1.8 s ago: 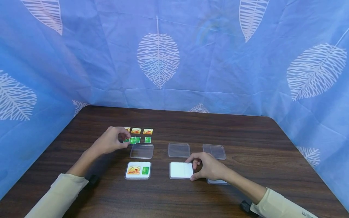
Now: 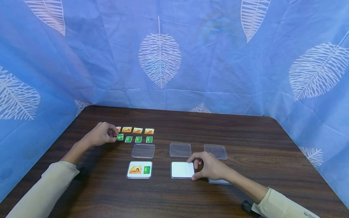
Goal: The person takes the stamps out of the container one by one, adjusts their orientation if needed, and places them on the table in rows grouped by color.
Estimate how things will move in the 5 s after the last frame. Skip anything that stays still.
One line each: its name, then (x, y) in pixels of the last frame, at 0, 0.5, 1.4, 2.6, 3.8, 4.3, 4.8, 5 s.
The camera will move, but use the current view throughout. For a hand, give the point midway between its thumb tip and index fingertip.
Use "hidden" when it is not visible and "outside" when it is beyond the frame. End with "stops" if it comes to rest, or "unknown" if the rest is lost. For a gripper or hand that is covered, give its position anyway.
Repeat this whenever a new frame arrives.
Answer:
left hand: (121, 138) (121, 138) (121, 139) (127, 138) (139, 141) stops
right hand: (193, 171) (193, 171) (193, 171) (194, 171) (171, 166) (158, 170) (152, 170) (152, 171)

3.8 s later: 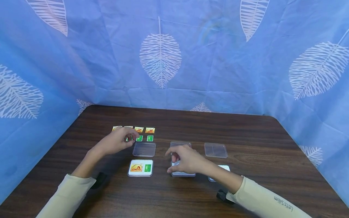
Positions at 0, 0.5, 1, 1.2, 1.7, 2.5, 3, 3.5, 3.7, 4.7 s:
left hand: (140, 140) (138, 138) (140, 140) (140, 140) (141, 141) (141, 142) (141, 146) (142, 158) (142, 165) (141, 168)
right hand: (171, 164) (159, 168) (153, 168) stops

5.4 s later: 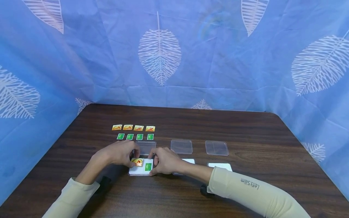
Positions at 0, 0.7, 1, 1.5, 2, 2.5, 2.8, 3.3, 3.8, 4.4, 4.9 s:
orange and yellow stamp: (137, 162) (139, 159) (139, 159) (140, 159) (141, 159) (141, 158) (142, 157) (141, 154) (137, 152) (133, 148) (126, 143)
left hand: (141, 164) (141, 162) (142, 161) (142, 161) (142, 161) (143, 159) (143, 158) (144, 154) (140, 153) (135, 149) (129, 145)

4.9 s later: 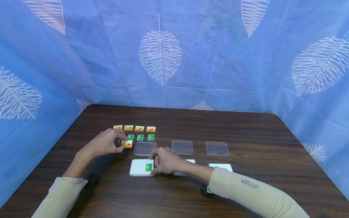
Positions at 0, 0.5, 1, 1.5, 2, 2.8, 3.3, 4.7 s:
orange and yellow stamp: (127, 144) (123, 141) (118, 137) (112, 133) (108, 131) (107, 130) stops
left hand: (130, 145) (126, 142) (121, 139) (114, 134) (111, 132) (108, 131) stops

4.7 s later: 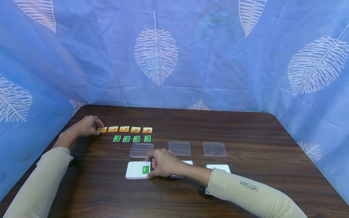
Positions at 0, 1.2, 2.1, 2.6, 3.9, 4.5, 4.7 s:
left hand: (105, 131) (117, 139) (139, 156) (146, 164) (150, 171) stops

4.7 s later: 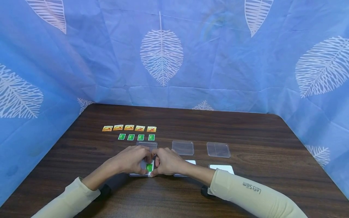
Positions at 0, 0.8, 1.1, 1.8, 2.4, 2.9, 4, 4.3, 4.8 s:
green stamp: (149, 168) (149, 168) (149, 168) (149, 169) (149, 169) (143, 152) (136, 144) (132, 141) (124, 138)
left hand: (152, 169) (152, 169) (151, 169) (152, 169) (152, 165) (145, 149) (137, 143) (134, 139) (127, 136)

